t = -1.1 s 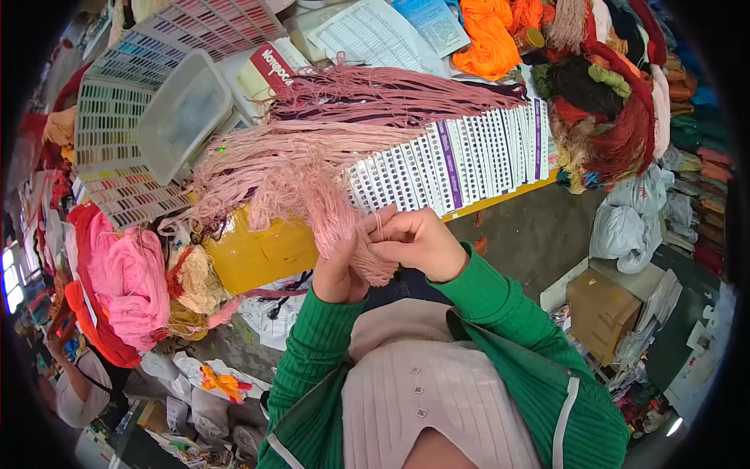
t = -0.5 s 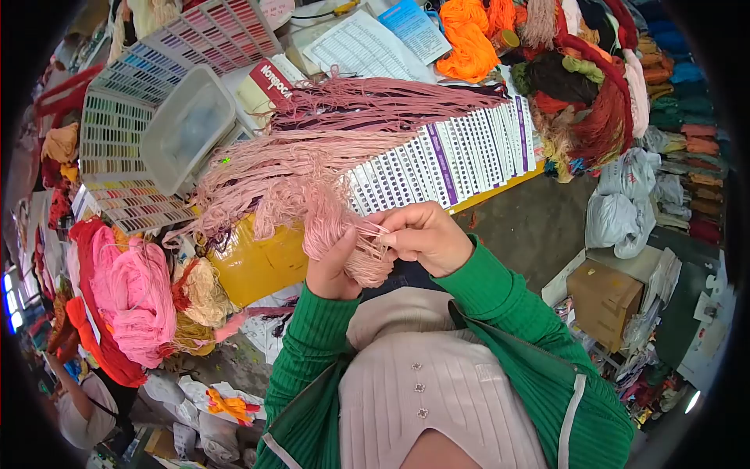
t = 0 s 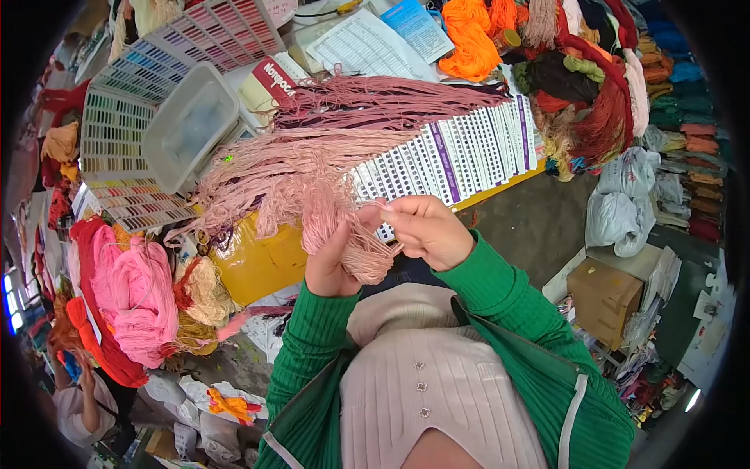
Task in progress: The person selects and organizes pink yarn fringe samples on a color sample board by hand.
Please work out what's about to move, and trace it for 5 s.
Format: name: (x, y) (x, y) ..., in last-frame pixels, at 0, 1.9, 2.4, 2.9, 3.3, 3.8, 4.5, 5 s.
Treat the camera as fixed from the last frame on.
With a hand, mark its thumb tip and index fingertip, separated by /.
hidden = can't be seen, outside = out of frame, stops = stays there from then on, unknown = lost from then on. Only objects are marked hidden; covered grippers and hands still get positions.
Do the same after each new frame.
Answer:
light pink yarn skein: (333, 220) (293, 224) (384, 143) (395, 137) (400, 136) (407, 127) (403, 132) (403, 132)
small bunch of light pink strands: (384, 213) (547, 128) (493, 116) (478, 121) stops
white and purple punched thread cards: (445, 161) (445, 161) (445, 161) (470, 141) stops
left hand: (342, 222)/(371, 207) (220, 248)/(227, 244) (435, 135)/(434, 137) (428, 135)/(426, 138) (428, 134)/(428, 133) (418, 136)/(425, 127) (421, 144)/(425, 139) (420, 142)/(424, 136)
right hand: (390, 223)/(381, 224) (583, 122)/(582, 128) (452, 133)/(453, 131) (438, 141)/(438, 126) (440, 144)/(439, 128) (439, 138)/(439, 130) (442, 138)/(443, 131) (446, 137)/(446, 130)

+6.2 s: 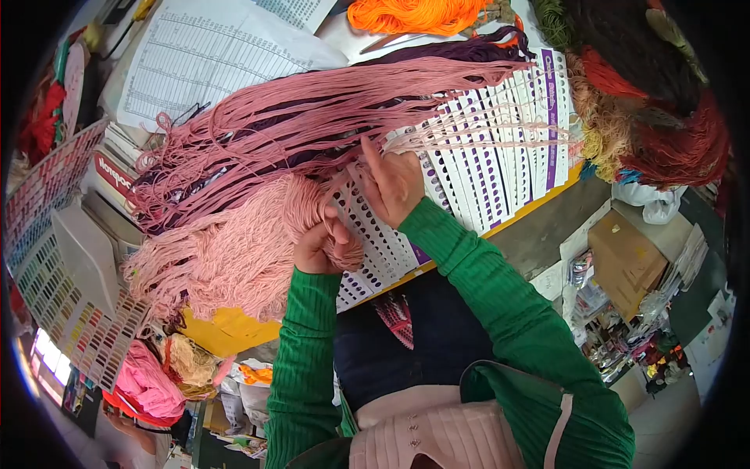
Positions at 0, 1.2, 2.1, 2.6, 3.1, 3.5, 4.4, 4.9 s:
light pink yarn skein: (298, 211) (299, 197) (307, 198) (250, 256) (217, 312) (242, 316) outside outside
small bunch of light pink strands: (445, 136) (445, 136) (440, 136) (299, 203) (264, 220) hidden hidden hidden
white and purple punched thread cards: (431, 188) (433, 190) (432, 189) (428, 196) (405, 193) stops
left hand: (323, 228)/(331, 212) (340, 187)/(344, 161) (360, 198)/(362, 179) (213, 248)/(224, 226) (197, 306)/(209, 306) (263, 312)/(302, 278) outside outside
right hand: (370, 178)/(368, 139) (378, 183)/(374, 161) (376, 178)/(374, 170) (358, 188)/(368, 160) (358, 186)/(352, 140) (356, 208)/(351, 172) outside outside

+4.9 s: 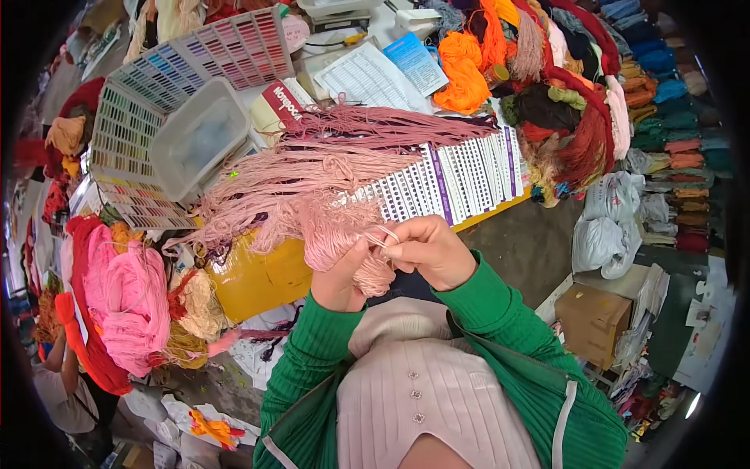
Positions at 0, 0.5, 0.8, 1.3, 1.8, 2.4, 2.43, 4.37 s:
light pink yarn skein: (337, 237) (323, 249) (324, 244) (316, 219) (363, 179) (394, 164) (397, 162) (366, 165)
small bunch of light pink strands: (382, 236) (378, 240) (378, 232) (463, 157) (496, 143) (469, 154) (470, 153) (401, 155)
white and purple punched thread cards: (436, 182) (436, 182) (436, 182) (436, 182) (436, 182) (459, 180) (459, 180) (451, 176)
left hand: (362, 244)/(377, 228) (339, 252)/(370, 235) (337, 247)/(362, 229) (254, 243)/(258, 233) (395, 173)/(400, 176) (430, 163)/(426, 165) (431, 162)/(426, 163) (357, 155)/(354, 155)
right hand: (392, 252)/(386, 252) (366, 257)/(357, 259) (366, 253)/(359, 252) (523, 136)/(522, 141) (464, 151)/(463, 150) (438, 172)/(438, 155) (437, 173)/(437, 155) (427, 166)/(429, 151)

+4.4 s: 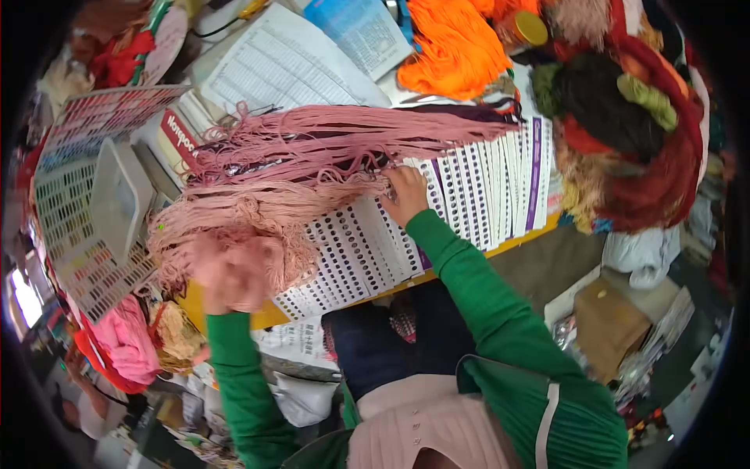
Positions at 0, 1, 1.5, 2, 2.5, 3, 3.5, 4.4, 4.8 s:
light pink yarn skein: (244, 260) (326, 197) (268, 232) (227, 332) (234, 416) (207, 427) (195, 426) (193, 409) (195, 410)
small bunch of light pink strands: (328, 197) (376, 185) (332, 198) (305, 197) hidden hidden hidden hidden hidden
small bunch of light pink strands: hidden hidden hidden hidden (270, 417) (231, 450) (216, 449) (209, 431) (222, 437)
left hand: (226, 253)/(227, 246) (367, 200)/(364, 190) (207, 231)/(218, 230) (197, 346)/(212, 319) (217, 422)/(257, 389) (220, 437)/(239, 430) (208, 439)/(220, 429) (199, 411)/(218, 414) (207, 421)/(218, 410)
right hand: (384, 196)/(386, 173) (394, 198)/(396, 177) (391, 196)/(396, 175) (391, 203)/(397, 179) (295, 411)/(284, 408) (251, 452)/(246, 447) (234, 453)/(230, 447) (229, 438)/(223, 431) (232, 437)/(230, 433)

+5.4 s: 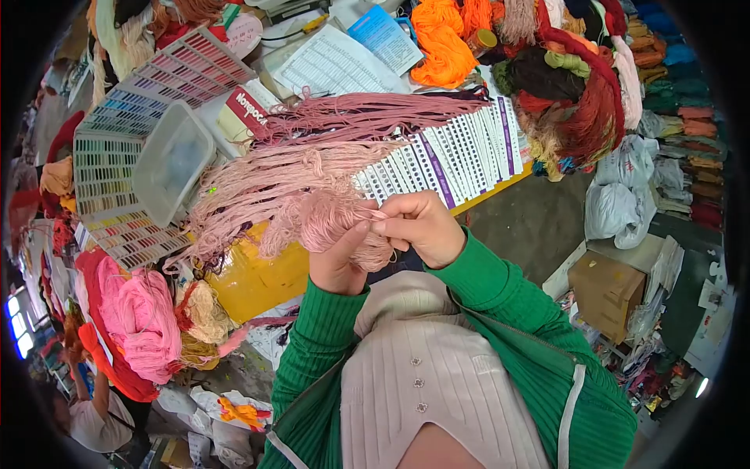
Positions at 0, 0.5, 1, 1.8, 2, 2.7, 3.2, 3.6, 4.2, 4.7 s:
light pink yarn skein: (333, 223) (340, 203) (317, 194) (385, 150) (392, 142) (290, 186) (402, 181) (365, 218) (339, 247) (337, 258)
small bunch of light pink strands: (377, 215) (448, 133) (515, 95) (467, 117) (467, 115) (385, 147) (390, 129) hidden hidden hidden
small bunch of light pink strands: hidden hidden hidden hidden hidden hidden hidden (401, 216) (382, 245) (382, 241)
white and purple punched thread cards: (436, 162) (436, 162) (436, 162) (460, 149) (460, 148) (445, 164) stops
left hand: (364, 229)/(360, 201) (278, 219)/(279, 213) (348, 183)/(358, 184) (421, 144)/(420, 142) (415, 141)/(417, 139) (234, 176)/(238, 173) (400, 179)/(411, 170) (384, 221)/(396, 201) (363, 248)/(379, 230) (340, 264)/(373, 232)
right hand: (380, 228)/(374, 227) (501, 115)/(496, 118) (481, 117)/(478, 114) (433, 152)/(430, 134) (432, 147)/(431, 134) (423, 150)/(423, 133) (435, 169)/(433, 173) (419, 217)/(411, 224) (390, 263)/(384, 262) (370, 263)/(368, 270)

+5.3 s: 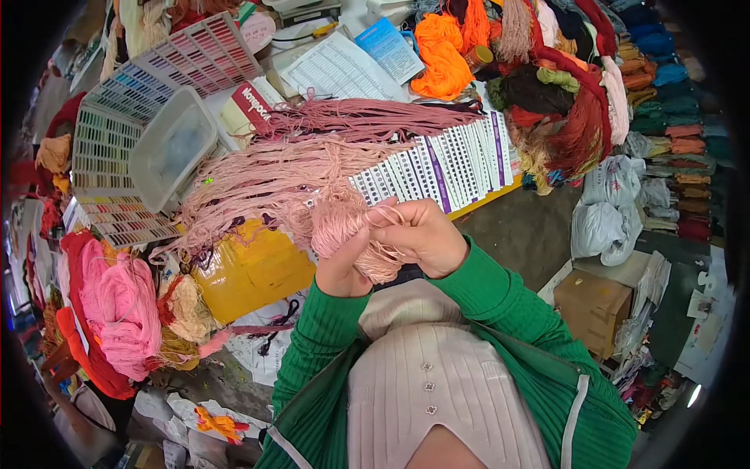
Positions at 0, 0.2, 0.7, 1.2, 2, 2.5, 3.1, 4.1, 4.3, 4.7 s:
light pink yarn skein: (345, 225) (347, 222) (323, 208) (329, 186) (395, 149) (396, 145) (345, 191) (303, 172) (268, 176) (250, 241)
small bunch of light pink strands: (389, 215) (385, 214) (464, 146) (530, 102) (464, 129) (463, 130) (379, 158) (358, 152) hidden hidden
white and purple punched thread cards: (434, 170) (434, 170) (434, 170) (434, 170) (460, 155) (462, 153) (458, 155) (402, 162) stops
left hand: (353, 229)/(383, 202) (360, 227)/(390, 202) (261, 252)/(268, 252) (355, 176)/(355, 179) (428, 146)/(428, 146) (414, 145)/(414, 144) (323, 168)/(320, 163) (303, 170)/(302, 172) (254, 157)/(255, 158) (212, 244)/(216, 237)
right hand: (378, 232)/(368, 226) (387, 230)/(377, 227) (543, 123)/(538, 121) (485, 121)/(481, 121) (435, 159)/(434, 138) (436, 153)/(436, 140) (428, 152)/(430, 137) unknown

